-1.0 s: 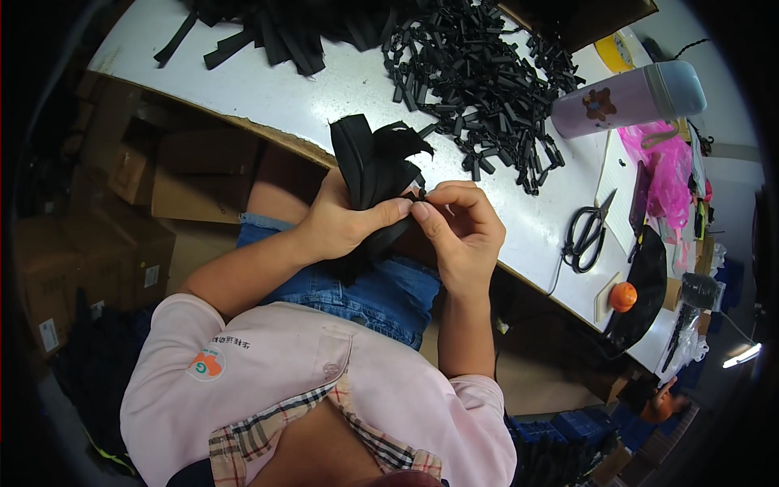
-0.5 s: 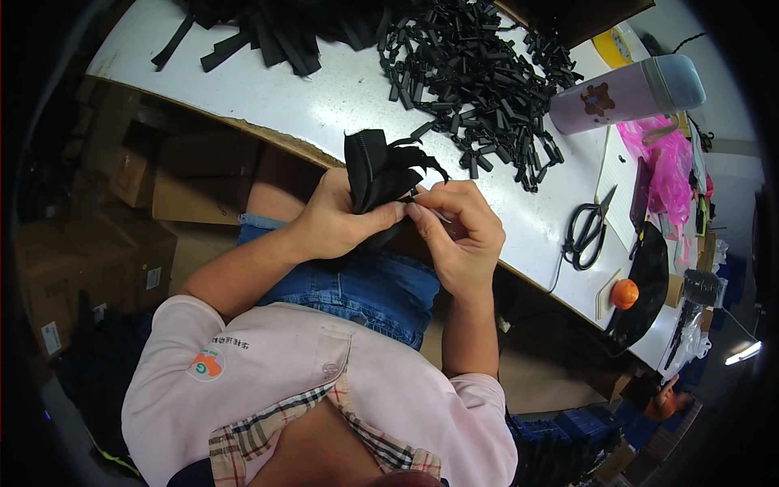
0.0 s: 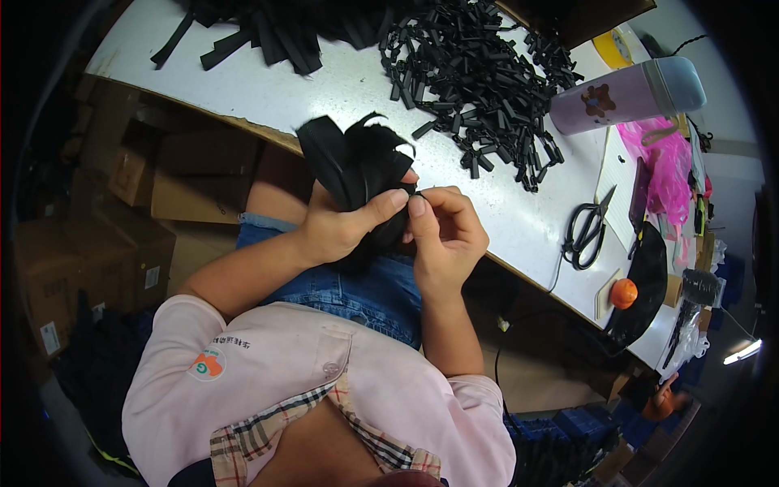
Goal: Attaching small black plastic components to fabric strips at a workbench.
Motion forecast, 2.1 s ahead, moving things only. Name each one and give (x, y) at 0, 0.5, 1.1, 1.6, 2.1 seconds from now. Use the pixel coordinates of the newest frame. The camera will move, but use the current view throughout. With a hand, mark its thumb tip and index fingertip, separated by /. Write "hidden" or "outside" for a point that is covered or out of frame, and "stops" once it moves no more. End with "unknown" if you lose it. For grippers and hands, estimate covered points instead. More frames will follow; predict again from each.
bundle of black fabric strips: (363, 183) (366, 177) (367, 172) (382, 169) (353, 171)
left hand: (402, 201)/(407, 172) (402, 203)/(413, 177) (403, 197)/(404, 189) (397, 201)/(401, 185) (400, 203)/(397, 188)
right hand: (413, 204)/(422, 197) (416, 206)/(416, 205) (411, 205)/(419, 195) (391, 188)/(404, 152) (406, 204)/(402, 202)

